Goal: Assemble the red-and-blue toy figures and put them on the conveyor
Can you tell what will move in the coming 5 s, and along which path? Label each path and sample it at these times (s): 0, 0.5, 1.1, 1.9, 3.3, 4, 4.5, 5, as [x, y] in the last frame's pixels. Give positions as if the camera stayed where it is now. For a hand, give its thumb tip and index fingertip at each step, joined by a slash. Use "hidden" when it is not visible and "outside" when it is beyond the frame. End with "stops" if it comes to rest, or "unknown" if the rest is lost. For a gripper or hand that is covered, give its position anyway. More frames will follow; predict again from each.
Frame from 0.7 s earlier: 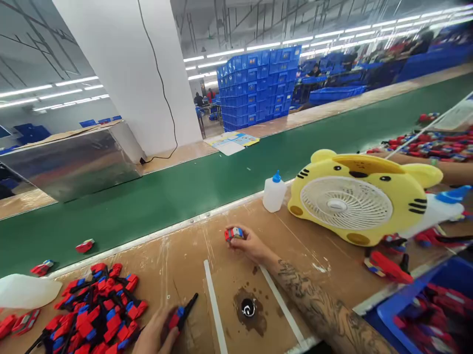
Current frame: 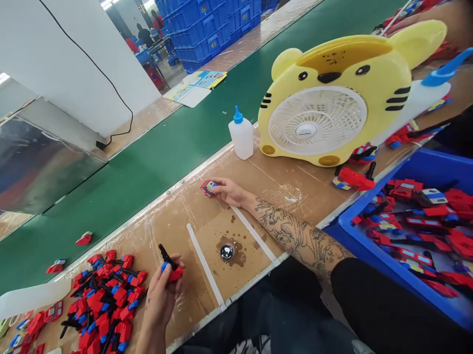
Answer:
red-and-blue toy body: [210, 187] [211, 182] [209, 181] [216, 193] hidden [186, 163] stops
red toy arm with black rod: [171, 267] [204, 269] [220, 265] [200, 207] [164, 170] [182, 162] stops
red-and-blue toy body: [84, 238] [84, 238] [84, 238] [84, 238] [84, 238] [84, 238] [159, 194] [209, 202]
red toy arm with black rod: hidden hidden hidden hidden hidden hidden [164, 306] [171, 296]
left hand: [172, 266]/[178, 257] [206, 273]/[215, 263] [214, 266]/[237, 261] [195, 211]/[189, 201] [164, 173]/[160, 172] [129, 256]/[131, 242] [160, 325]/[159, 294] [167, 316]/[179, 279]
right hand: [211, 191]/[205, 182] [213, 187]/[210, 177] [210, 186]/[209, 177] [212, 193]/[206, 186] [203, 201]/[205, 189] [193, 207]/[202, 204] [132, 211]/[127, 203] [162, 245]/[153, 219]

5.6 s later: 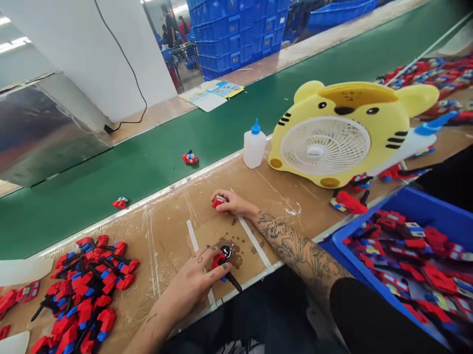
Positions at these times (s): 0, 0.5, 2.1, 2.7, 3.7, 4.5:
red-and-blue toy body: [219, 202] [214, 194] [222, 194] hidden [211, 152] [211, 152]
red toy arm with black rod: [222, 264] [216, 264] [215, 187] [200, 156] [207, 148] [207, 148]
red-and-blue toy body: [120, 203] [120, 203] [120, 203] [120, 203] [146, 188] [226, 183]
left hand: [209, 272]/[232, 266] [211, 266]/[237, 264] [222, 194]/[206, 178] [191, 160]/[187, 158] [121, 244]/[117, 243] [166, 240]/[171, 229]
right hand: [216, 210]/[212, 201] [221, 191]/[217, 187] [232, 185]/[213, 180] [231, 185]/[217, 184] [159, 189]/[155, 182] [222, 191]/[222, 179]

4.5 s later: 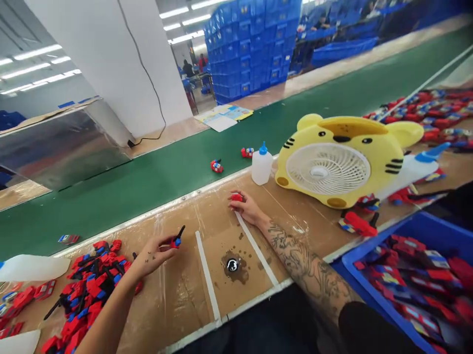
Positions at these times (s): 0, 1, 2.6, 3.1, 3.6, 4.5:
red-and-blue toy body: [236, 198] [242, 198] [231, 192] [233, 175] [235, 162] [235, 162]
red toy arm with black rod: [177, 240] [231, 252] [226, 184] [229, 170] [232, 159] [232, 159]
left hand: [177, 248]/[181, 239] [218, 266]/[225, 252] unknown
right hand: [231, 205]/[231, 194] [238, 201]/[232, 192] [222, 210]/[229, 186] [225, 201]/[226, 194] [226, 203]/[228, 200] [136, 221]/[130, 214]

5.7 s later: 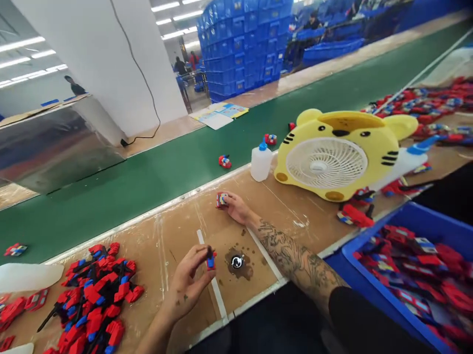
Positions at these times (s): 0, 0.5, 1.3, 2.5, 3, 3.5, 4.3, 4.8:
red-and-blue toy body: [222, 200] [229, 197] [218, 207] [207, 170] [226, 161] [244, 153] stops
red toy arm with black rod: [211, 259] [247, 266] [204, 212] [204, 161] [206, 167] [241, 150] stops
red-and-blue toy body: [15, 250] [15, 250] [15, 250] [15, 250] [15, 250] [15, 250] [15, 250] [111, 218]
left hand: [211, 272]/[216, 253] [225, 275]/[252, 271] [209, 218]/[202, 210] [213, 173]/[205, 164] [211, 174]/[203, 166] [147, 244]/[149, 239] [172, 281]/[170, 267] unknown
right hand: [223, 199]/[220, 196] [224, 201]/[223, 193] [221, 211]/[215, 200] [218, 203]/[224, 186] [219, 202]/[221, 193] [218, 205]/[221, 200] [156, 217]/[157, 209] [93, 227]/[79, 228]

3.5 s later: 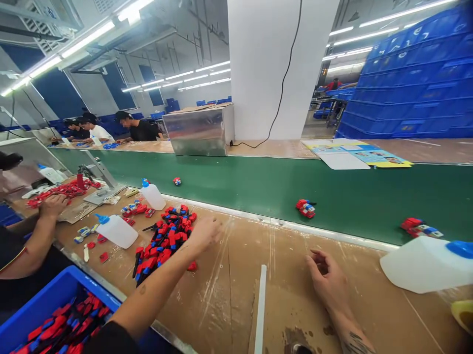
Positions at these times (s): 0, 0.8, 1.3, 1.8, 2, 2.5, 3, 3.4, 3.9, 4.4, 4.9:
red-and-blue toy body: [177, 181] [177, 181] [178, 181] [188, 189] [218, 202] [354, 273] [382, 286] [377, 288] [354, 285] [325, 280] [334, 272]
red toy arm with black rod: hidden [219, 267] [220, 266] [220, 265] [221, 265] [272, 304] outside outside [294, 268] [294, 258] [316, 250]
left hand: [220, 232]/[221, 229] [221, 281]/[225, 268] unknown
right hand: [306, 256]/[309, 251] [237, 217]/[239, 210] [189, 188]/[183, 183] [197, 197]/[196, 192] [239, 207]/[234, 200] [345, 274]/[337, 264] [351, 277]/[345, 255] [342, 285]/[332, 264] [342, 282]/[326, 266] [302, 283]/[307, 263] [316, 279]/[329, 258]

